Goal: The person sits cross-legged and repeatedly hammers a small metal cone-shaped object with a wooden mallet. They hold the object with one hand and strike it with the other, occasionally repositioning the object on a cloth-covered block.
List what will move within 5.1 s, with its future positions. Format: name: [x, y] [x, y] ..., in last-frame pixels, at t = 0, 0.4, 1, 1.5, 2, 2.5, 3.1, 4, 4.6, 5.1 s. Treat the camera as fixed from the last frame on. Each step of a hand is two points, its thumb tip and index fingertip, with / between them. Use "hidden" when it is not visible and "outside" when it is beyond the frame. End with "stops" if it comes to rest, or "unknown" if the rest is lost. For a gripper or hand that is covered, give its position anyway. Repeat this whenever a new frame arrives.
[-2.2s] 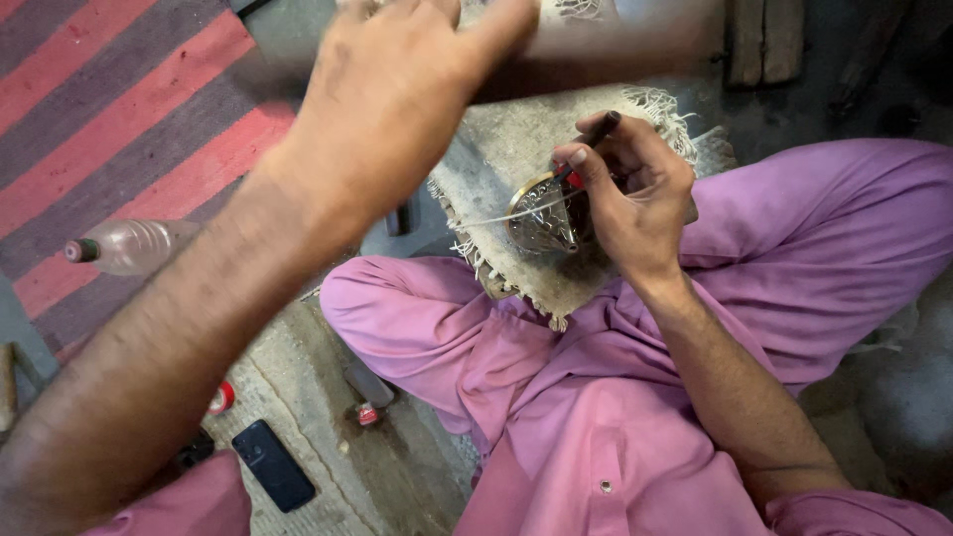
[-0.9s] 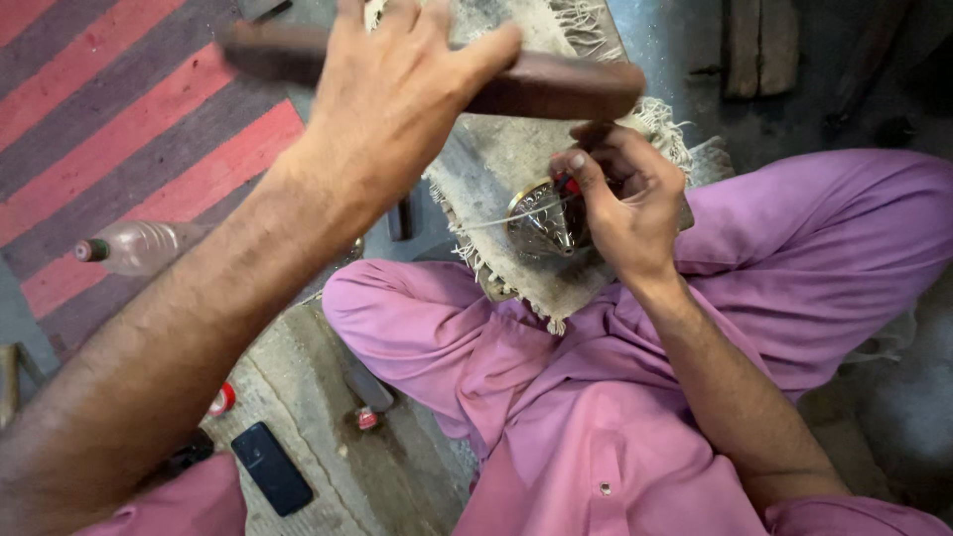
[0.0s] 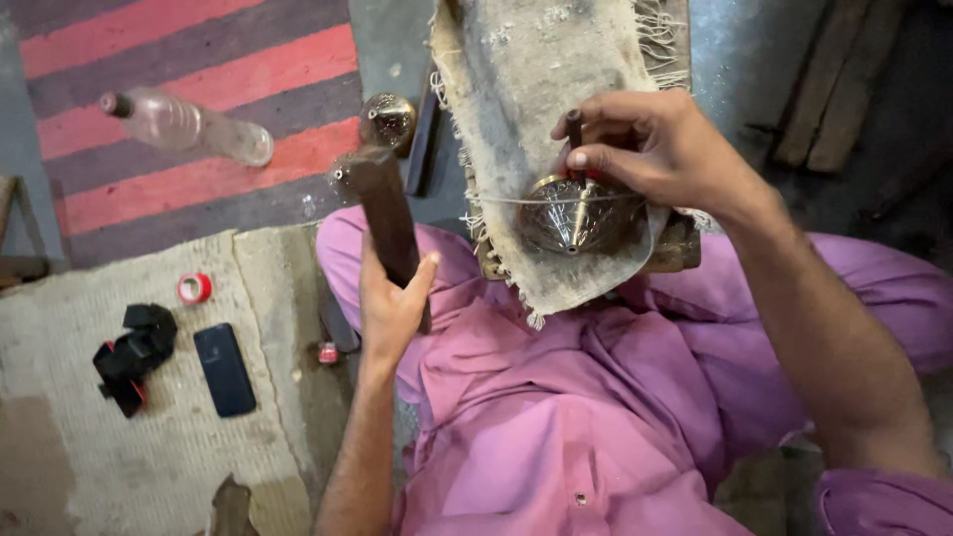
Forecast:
dark wooden mallet bar: [396, 235] [432, 193] [439, 172] [445, 151] [435, 161] [436, 146] [433, 144] [438, 154] [437, 145] [415, 177]
small chisel with red tape: [575, 149] [575, 145] [577, 144] [580, 142] [585, 142] [587, 143] [588, 142] [578, 140] [573, 146] [675, 138]
left hand: [431, 258]/[403, 233] [449, 230]/[416, 180] [442, 182]/[442, 99] [441, 178]/[448, 99] [443, 182]/[455, 96] [435, 162]/[448, 86] [430, 163]/[446, 84] [459, 181]/[425, 95] [435, 180]/[442, 93] [430, 210]/[405, 142]
right hand: [574, 158]/[561, 135] [573, 150]/[569, 128] [576, 150]/[571, 122] [575, 151]/[571, 126] [582, 146]/[574, 125] [586, 146]/[573, 126] [588, 143]/[572, 123] [577, 139]/[579, 133] [569, 152]/[562, 137] [674, 129]/[673, 115]

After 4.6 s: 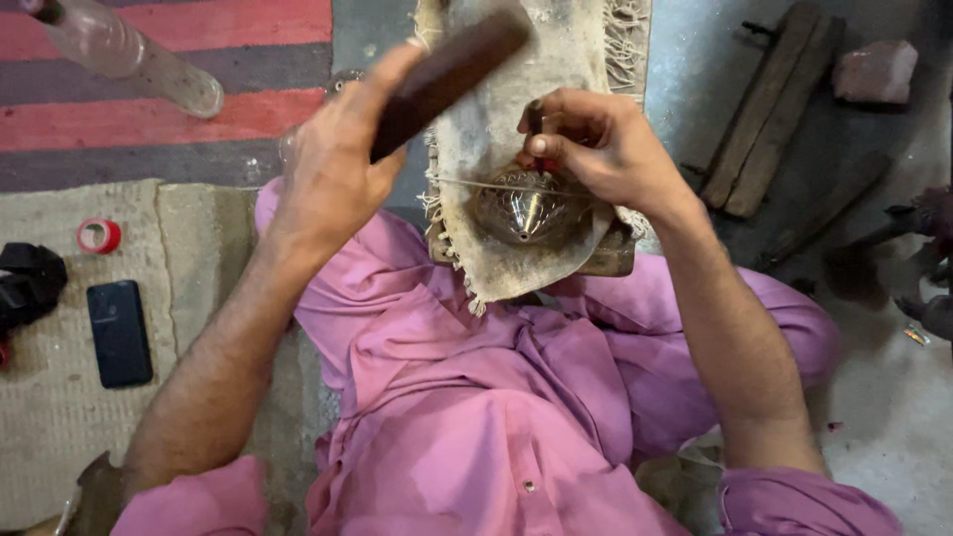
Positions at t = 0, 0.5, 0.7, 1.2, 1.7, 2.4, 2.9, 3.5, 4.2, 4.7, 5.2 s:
dark wooden mallet bar: [410, 104] [378, 146] [389, 177] [375, 188] [375, 188] [375, 177] [386, 131] [407, 122] [398, 108] [407, 113] [397, 105]
small chisel with red tape: [536, 140] [626, 149] [629, 189] [606, 207] [620, 219] [515, 140] stops
left hand: [399, 147]/[423, 55] [388, 185]/[372, 112] [410, 217]/[415, 135] [549, 241]/[560, 160] [562, 229]/[510, 164] [402, 217]/[387, 183] [404, 171]/[383, 116] [404, 162]/[404, 72] [400, 155]/[408, 66] [408, 137]/[405, 50] [398, 135]/[406, 55]
right hand: [532, 144]/[528, 130] [627, 140]/[627, 129] [631, 180]/[629, 167] [610, 216]/[609, 195] [615, 228]/[614, 201] [512, 148]/[509, 122] [511, 150]/[505, 127] [509, 151]/[504, 134] [515, 151]/[508, 133] [514, 149]/[509, 138] [514, 147]/[518, 143]

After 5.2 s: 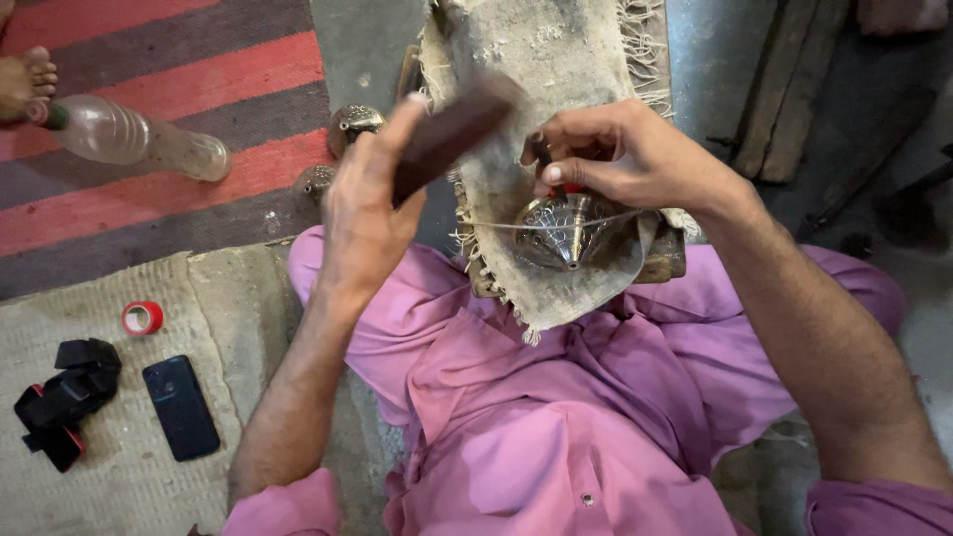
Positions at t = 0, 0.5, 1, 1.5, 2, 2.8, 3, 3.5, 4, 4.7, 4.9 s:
dark wooden mallet bar: [421, 156] [415, 133] [417, 172] [422, 212] [412, 233] [412, 233] [415, 222] [410, 199] [429, 145] [404, 163] [405, 161]
small chisel with red tape: [546, 167] [546, 165] [557, 149] [638, 224] [637, 216] [643, 203] [565, 186] [556, 187] [551, 188] [554, 185] [557, 181]
left hand: [422, 179]/[422, 103] [438, 176]/[397, 95] [404, 213]/[405, 141] [455, 242]/[424, 155] [588, 263]/[592, 185] [496, 249]/[451, 193] [433, 246]/[407, 205] [422, 226]/[401, 180] [402, 173]/[427, 99] [405, 157]/[429, 93] [407, 155]/[433, 94]
right hand: [547, 174]/[549, 167] [543, 171]/[544, 158] [567, 149]/[553, 134] [641, 226]/[637, 201] [639, 211]/[637, 194] [637, 205]/[653, 173] [559, 192]/[563, 171] [553, 185]/[550, 165] [551, 189]/[551, 166] [546, 181]/[559, 157] [553, 182]/[561, 155]

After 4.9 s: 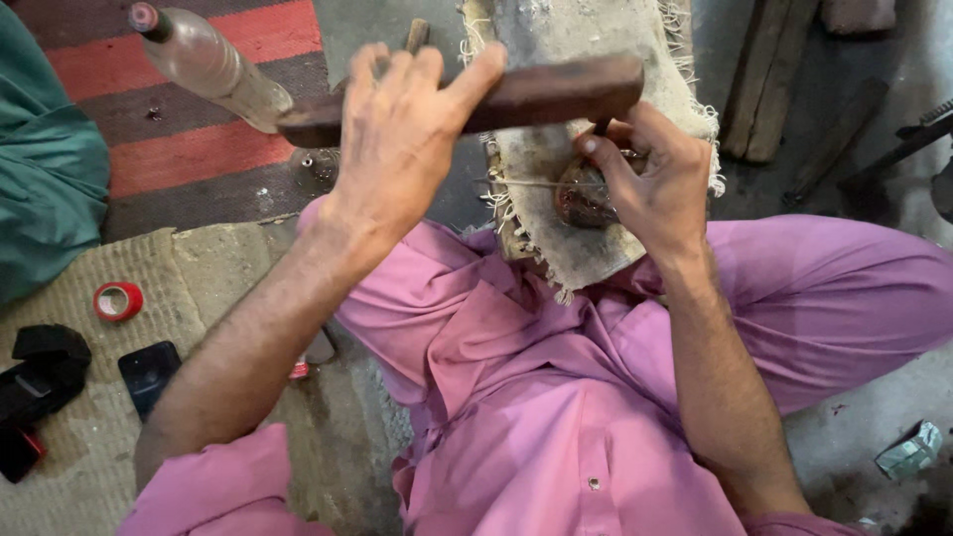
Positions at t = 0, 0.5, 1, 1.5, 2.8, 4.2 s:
dark wooden mallet bar: [468, 101] [491, 85] [472, 100] [474, 82] [411, 93] [466, 75]
left hand: [451, 106]/[496, 35] [460, 114]/[490, 35] [449, 104]/[499, 28] [448, 109]/[490, 27] [421, 95]/[478, 37] [457, 86]/[505, 6]

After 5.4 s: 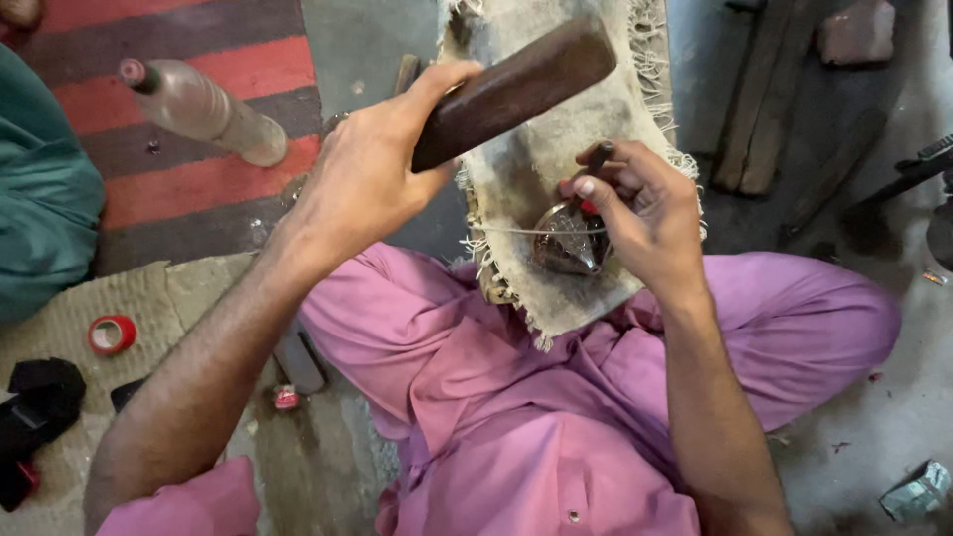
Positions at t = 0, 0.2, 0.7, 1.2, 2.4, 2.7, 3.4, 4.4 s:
dark wooden mallet bar: [465, 119] [475, 96] [464, 108] [484, 90] [452, 115] [460, 104] [484, 85] [500, 100]
left hand: [451, 154]/[470, 68] [462, 152]/[467, 64] [441, 146]/[484, 57] [462, 125]/[505, 23] [451, 122]/[492, 69] [456, 130]/[496, 64] [443, 115]/[499, 67] [449, 105]/[515, 59]

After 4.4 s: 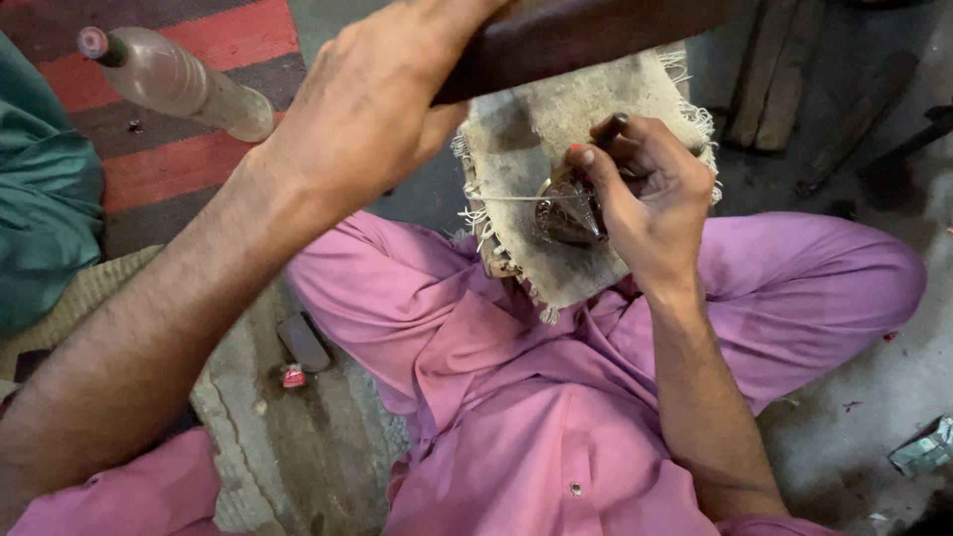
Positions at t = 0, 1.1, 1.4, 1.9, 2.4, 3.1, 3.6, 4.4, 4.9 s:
dark wooden mallet bar: [499, 54] [455, 64] [519, 45] [461, 75] [143, 274] [392, 300] [435, 259] [439, 182] [443, 183]
small chisel with red tape: [596, 149] [603, 144] [604, 144] [601, 146] [713, 134] [548, 139] stops
left hand: [443, 62]/[515, 4] [449, 83]/[517, 8] [456, 80]/outside [465, 78]/outside [262, 214]/[205, 201] [433, 303]/[392, 288] [472, 280]/[437, 267] [458, 213]/[414, 150] [440, 217]/[412, 144]
right hand: [591, 149]/[598, 129] [593, 139]/[602, 123] [597, 141]/[604, 121] [597, 143]/[602, 120] [716, 127]/[722, 113] [550, 155]/[534, 143] [551, 162]/[528, 143] [555, 160]/[534, 142] [558, 162]/[544, 151]

